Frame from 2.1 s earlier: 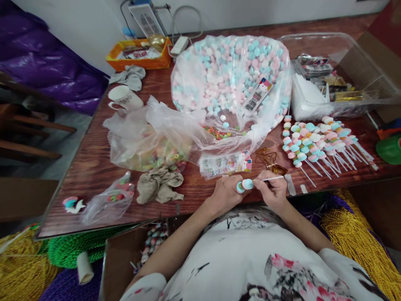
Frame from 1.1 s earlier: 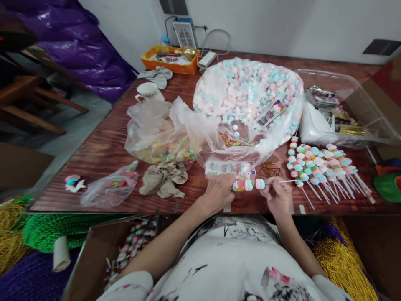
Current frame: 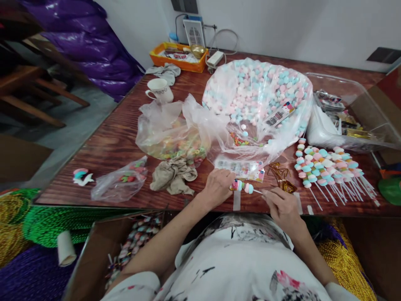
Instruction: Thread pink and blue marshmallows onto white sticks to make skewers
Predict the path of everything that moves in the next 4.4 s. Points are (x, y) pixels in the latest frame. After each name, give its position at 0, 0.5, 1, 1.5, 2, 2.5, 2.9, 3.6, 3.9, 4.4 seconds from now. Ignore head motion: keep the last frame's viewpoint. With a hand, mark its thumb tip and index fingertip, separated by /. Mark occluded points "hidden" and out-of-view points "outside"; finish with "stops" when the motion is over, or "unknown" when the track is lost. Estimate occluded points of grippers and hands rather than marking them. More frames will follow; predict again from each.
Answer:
marshmallow skewer: (241, 186) (238, 181) (238, 183) (239, 184) (238, 185) (240, 186) (241, 185) (253, 173) (240, 182) (239, 183)
clear printed candy sleeve: (232, 184) (226, 176) (230, 181) (231, 184) (230, 184) (233, 185) (233, 185) (242, 162) (227, 164) (222, 168)
left hand: (229, 183)/(231, 184) (233, 174)/(226, 178) (230, 178)/(229, 180) (228, 181)/(229, 183) (229, 183)/(234, 179) (233, 186)/(233, 185) (230, 186)/(232, 184) (238, 186)/(235, 185) (236, 159)/(239, 168) (223, 157)/(229, 173)
right hand: (267, 199)/(260, 195) (261, 198)/(257, 199) (261, 196)/(256, 196) (260, 190)/(260, 196) (257, 192)/(254, 193) (257, 188)/(258, 193) (258, 190)/(257, 194) (263, 186)/(262, 195) (253, 197)/(252, 207) (253, 199)/(250, 200)

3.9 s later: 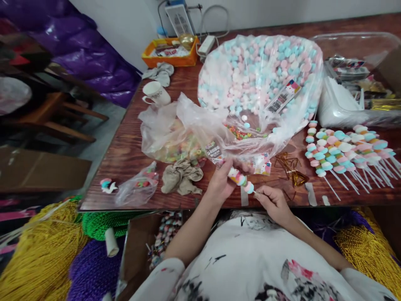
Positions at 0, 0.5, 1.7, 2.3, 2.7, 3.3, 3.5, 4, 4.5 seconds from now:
marshmallow skewer: (242, 181) (241, 181) (240, 176) (238, 177) (242, 169) (239, 178) (238, 177) (237, 171) (237, 174)
left hand: (232, 158)/(238, 166) (220, 157)/(229, 171) (226, 160)/(233, 168) (229, 167)/(237, 174) (212, 163)/(230, 153) (227, 152)/(229, 172) (222, 151)/(226, 171) (218, 151)/(230, 162) (212, 152)/(225, 161)
right hand: (258, 194)/(258, 203) (259, 195)/(255, 196) (256, 185)/(253, 188) (247, 188)/(251, 197) (255, 182)/(254, 187) (247, 187)/(248, 195) (246, 188)/(247, 194) (255, 187)/(249, 186) (258, 189)/(252, 185)

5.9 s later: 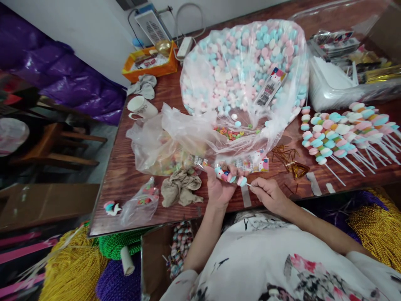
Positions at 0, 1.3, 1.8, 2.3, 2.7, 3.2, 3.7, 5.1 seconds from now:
marshmallow skewer: (234, 178) (232, 181) (234, 177) (227, 174) (228, 176) (229, 173) (232, 174) (236, 166)
clear printed candy sleeve: (214, 169) (213, 168) (212, 169) (210, 166) (211, 166) (211, 165) (214, 166) (223, 155)
left hand: (207, 166)/(226, 172) (216, 164)/(223, 172) (227, 172)/(228, 174) (220, 171)/(230, 172) (227, 169)/(229, 179) (226, 167)/(233, 172) (215, 163)/(224, 166) (231, 170)/(236, 160)
right hand: (252, 188)/(254, 195) (245, 193)/(248, 202) (250, 188)/(251, 195) (243, 181)/(248, 192) (242, 184)/(244, 193) (246, 187)/(243, 186) (251, 183)/(249, 186) (251, 177)/(248, 183)

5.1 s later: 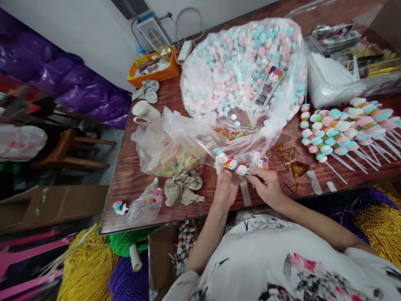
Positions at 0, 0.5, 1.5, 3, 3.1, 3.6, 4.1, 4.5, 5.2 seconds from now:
marshmallow skewer: (234, 166) (234, 169) (233, 165) (230, 170) (229, 170) (226, 169) (234, 174) (234, 180) (235, 191)
clear printed candy sleeve: (220, 156) (221, 154) (223, 152) (208, 167) (210, 169) (201, 165) (219, 177) (220, 181) (226, 191)
left hand: (227, 170)/(233, 160) (232, 167)/(234, 167) (227, 168)/(230, 170) (227, 178)/(227, 183) (228, 177)/(229, 183) (224, 193)/(226, 184) (225, 183)/(223, 183) (216, 185)/(222, 181) (222, 196)/(228, 192)
right hand: (249, 176)/(246, 182) (246, 182)/(247, 189) (249, 179)/(247, 186) (252, 177)/(246, 175) (250, 177)/(245, 177) (249, 176)/(244, 176) (262, 173)/(253, 174) (252, 178)/(256, 185) (254, 186)/(261, 191)

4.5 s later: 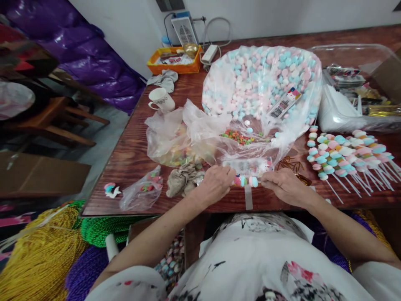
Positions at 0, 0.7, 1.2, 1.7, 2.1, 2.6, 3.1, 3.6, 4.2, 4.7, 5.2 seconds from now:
marshmallow skewer: (244, 181) (244, 191) (236, 210) (241, 194) (241, 184) (234, 178) (236, 184) (232, 184) stops
clear printed candy sleeve: (229, 180) (233, 191) (231, 210) (233, 193) (235, 183) (228, 180) (231, 185) (228, 185) (228, 182) (226, 183) (224, 183)
left hand: (224, 183)/(231, 180) (229, 195)/(235, 192) (241, 218)/(234, 212) (232, 199)/(232, 199) (227, 187)/(232, 183) (234, 186)/(228, 186) (230, 186)/(231, 184) (229, 187)/(229, 185) (236, 188)/(230, 184) (233, 185)/(229, 183) (229, 186)/(225, 188)
right hand: (263, 182)/(265, 189) (265, 190)/(270, 195) (256, 214)/(255, 212) (266, 192)/(265, 198) (253, 183)/(263, 191) (260, 174)/(255, 177) (251, 180)/(255, 186) (248, 178)/(253, 184) (252, 176)/(253, 181) (244, 181)/(247, 183) (256, 174)/(254, 179)

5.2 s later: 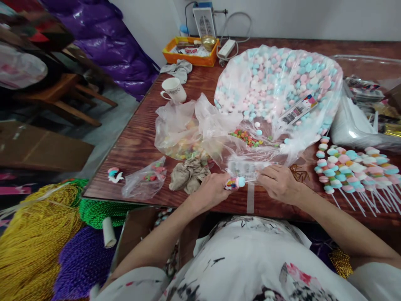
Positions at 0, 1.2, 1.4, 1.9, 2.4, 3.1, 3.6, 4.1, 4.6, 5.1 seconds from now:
marshmallow skewer: (236, 182) (236, 188) (235, 189) (238, 192) (239, 194) (244, 197) (250, 166) (242, 181) (243, 179) (241, 177)
clear printed candy sleeve: (229, 183) (229, 189) (229, 189) (233, 192) (234, 193) (240, 197) (238, 158) (232, 168) (237, 164) (237, 163)
left hand: (233, 187)/(229, 188) (240, 197)/(234, 193) (240, 198)/(233, 195) (242, 198)/(235, 198) (247, 210)/(237, 203) (246, 203)/(244, 200) (252, 210)/(252, 208) (247, 173)/(241, 175) (250, 176)/(250, 179) (255, 165)/(244, 165)
right hand: (263, 179)/(260, 184) (260, 182)/(260, 186) (258, 192)/(258, 196) (256, 188)/(256, 193) (265, 189)/(261, 191) (260, 189)/(257, 192) (274, 180)/(274, 188) (253, 202)/(249, 210) (252, 198)/(250, 207) (250, 200)/(247, 208)

